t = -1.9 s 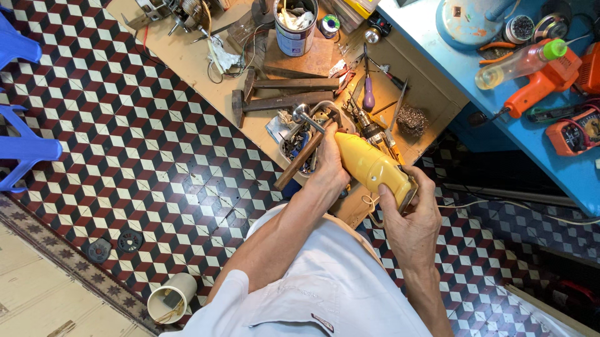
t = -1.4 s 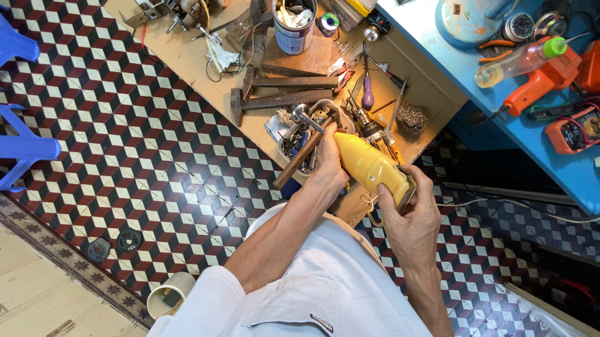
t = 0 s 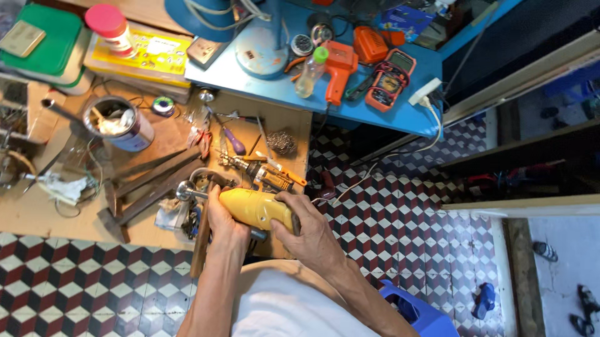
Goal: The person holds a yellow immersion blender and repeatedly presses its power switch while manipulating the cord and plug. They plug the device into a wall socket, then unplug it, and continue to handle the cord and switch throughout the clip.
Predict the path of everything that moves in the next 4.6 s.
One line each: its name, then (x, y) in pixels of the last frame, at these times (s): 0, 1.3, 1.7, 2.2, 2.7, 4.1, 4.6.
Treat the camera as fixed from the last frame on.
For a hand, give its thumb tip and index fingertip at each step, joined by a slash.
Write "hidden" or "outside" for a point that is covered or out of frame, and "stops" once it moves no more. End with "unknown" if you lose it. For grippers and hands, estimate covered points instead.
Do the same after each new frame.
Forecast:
yellow immersion blender: (251, 207) (421, 153) (418, 152) (402, 156) (394, 160) (376, 213) outside
white power strip: (425, 92) (430, 101) (436, 101) (429, 107) (421, 110) (423, 122) (423, 122)
cream power cord with plug: (394, 154) (400, 123) (401, 132) (401, 135) (401, 131) (384, 197) (156, 336)
left hand: (215, 185)/(227, 187) (428, 120)/(421, 122) (428, 117)/(418, 115) (419, 124)/(404, 122) (408, 126)/(395, 121) (364, 163)/(361, 171) outside/(97, 305)
right hand: (272, 224)/(278, 195) (416, 116)/(420, 114) (422, 131)/(420, 129) (420, 132)/(417, 129) (416, 129)/(417, 124) (376, 245)/(374, 208) outside

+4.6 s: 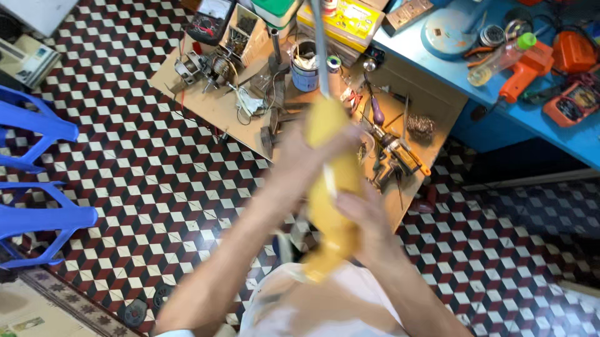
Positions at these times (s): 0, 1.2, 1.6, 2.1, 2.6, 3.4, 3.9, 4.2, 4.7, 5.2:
yellow immersion blender: (332, 168) (311, 82) (353, 77) (356, 67) (352, 71) (343, 74) (343, 75) (343, 74) (341, 68) (335, 54)
cream power cord with plug: (330, 183) (232, 48) (291, 55) (344, 82) stops
left hand: (368, 130)/(354, 123) (317, 103)/(318, 81) (320, 78)/(332, 69) (342, 22)/(349, 24) (335, 30)/(340, 27) (323, 33)/(329, 32) (318, 34)/(328, 28) (316, 36)/(327, 27) (320, 28)/(328, 24) (316, 23)/(330, 8)
right hand: (347, 199)/(330, 173) (322, 49)/(327, 52) (344, 73)/(348, 67) (340, 75)/(345, 62) (335, 76)/(340, 66) (328, 71)/(330, 70) (326, 73)/(328, 72) (326, 72)/(328, 71) (325, 68)/(328, 65) (329, 75)/(332, 66)

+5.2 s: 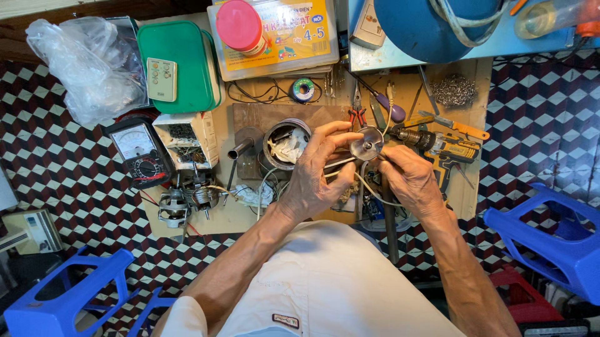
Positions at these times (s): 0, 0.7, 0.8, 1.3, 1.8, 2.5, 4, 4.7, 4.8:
yellow immersion blender: (389, 161) (380, 173) (383, 175) (387, 177) (393, 172) (405, 192) (389, 200) stops
left hand: (354, 165)/(358, 137) (367, 186)/(364, 162) (365, 188)/(362, 164) (357, 188)/(348, 169) (337, 168)/(328, 159) (348, 156)/(332, 124) (336, 128)/(332, 117) (363, 143)/(361, 145) (362, 141)/(359, 144)
right hand: (381, 164)/(375, 149) (378, 173)/(381, 167) (378, 175)/(382, 166) (389, 187)/(397, 169) (402, 193)/(419, 160) (394, 201)/(424, 174) (378, 221)/(408, 185) (381, 221)/(409, 190) (381, 222)/(410, 190)

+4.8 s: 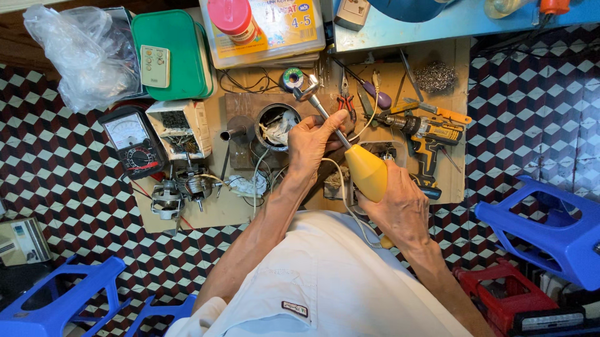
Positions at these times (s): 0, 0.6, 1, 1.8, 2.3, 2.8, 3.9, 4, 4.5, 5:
yellow immersion blender: (367, 170) (372, 170) (373, 169) (384, 178) (379, 160) (376, 164) (366, 171) (364, 175) (371, 176) (380, 181)
left hand: (340, 115)/(338, 121) (346, 121)/(344, 126) (344, 120)/(348, 120) (373, 159)/(376, 153) (360, 143)/(366, 139) (361, 141)/(365, 137) (322, 83)/(324, 85) (323, 86)/(328, 85) (346, 102)/(330, 86) (375, 143)/(352, 114)
right hand: (362, 194)/(386, 160) (363, 193)/(387, 162) (364, 193)/(389, 162) (366, 192)/(398, 164) (369, 175)/(392, 146) (366, 180)/(387, 149) (365, 190)/(383, 158) (359, 196)/(376, 164) (359, 198)/(382, 164) (363, 198)/(387, 164)

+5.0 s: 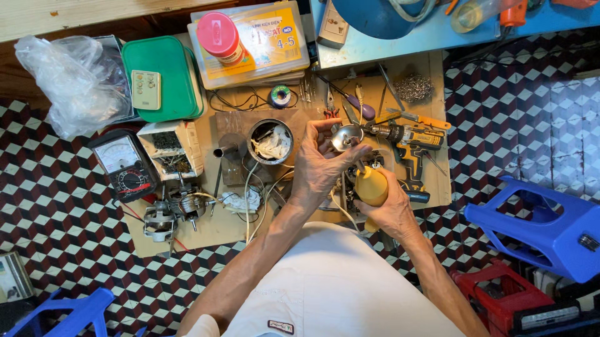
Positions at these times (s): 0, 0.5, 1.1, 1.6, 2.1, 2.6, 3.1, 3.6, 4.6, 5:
yellow immersion blender: (370, 185) (366, 186) (364, 184) (361, 184) (362, 185) (360, 184) (359, 184) (353, 188) (348, 174) (345, 163)
left hand: (364, 149)/(339, 124) (357, 144)/(340, 117) (328, 130)/(328, 127) (318, 130)/(316, 126) (322, 129)/(321, 125) (316, 132)/(313, 128) (318, 129)/(317, 125) (331, 147)/(328, 118) (340, 140)/(347, 137) (348, 141)/(350, 140)
right hand: (355, 204)/(375, 170) (354, 208)/(367, 172) (355, 208)/(365, 173) (356, 208)/(365, 172) (356, 207)/(367, 173) (356, 208)/(364, 174) (353, 207)/(362, 173) (343, 206)/(358, 174) (332, 192)/(350, 170) (330, 182)/(359, 155)

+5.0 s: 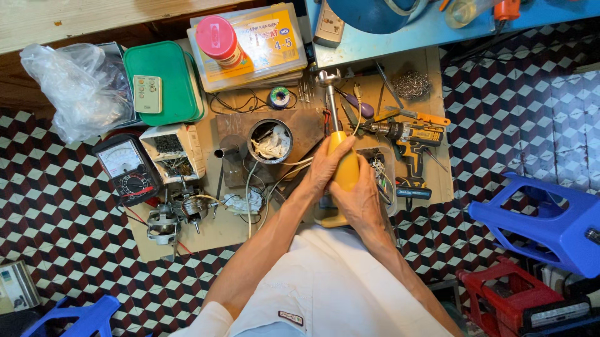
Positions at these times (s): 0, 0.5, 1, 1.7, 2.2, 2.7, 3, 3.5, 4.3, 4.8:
yellow immersion blender: (343, 163) (314, 163) (318, 168) (297, 193) (289, 202) (273, 197) (273, 197) (272, 201) (279, 204) (292, 192)
cream power cord with plug: (358, 122) (358, 122) (358, 122) (358, 122) (358, 122) (358, 122) (358, 122) (358, 122) (358, 122) (353, 140)
left hand: (345, 141)/(348, 140) (302, 120)/(327, 128) (288, 119)/(317, 117) (314, 158)/(315, 169) (325, 193)/(317, 189) (322, 196)/(310, 191) (322, 197)/(309, 192) (320, 196)/(309, 191) (320, 191)/(309, 190) (261, 134)/(281, 141)
right hand: (329, 182)/(356, 155) (371, 172)/(358, 168) (320, 215)/(335, 190) (369, 189)/(364, 176) (358, 177)/(359, 164) (354, 191)/(356, 183) (352, 190)/(359, 187) (356, 184)/(353, 177) (352, 173)/(351, 166) (363, 84)/(374, 81)

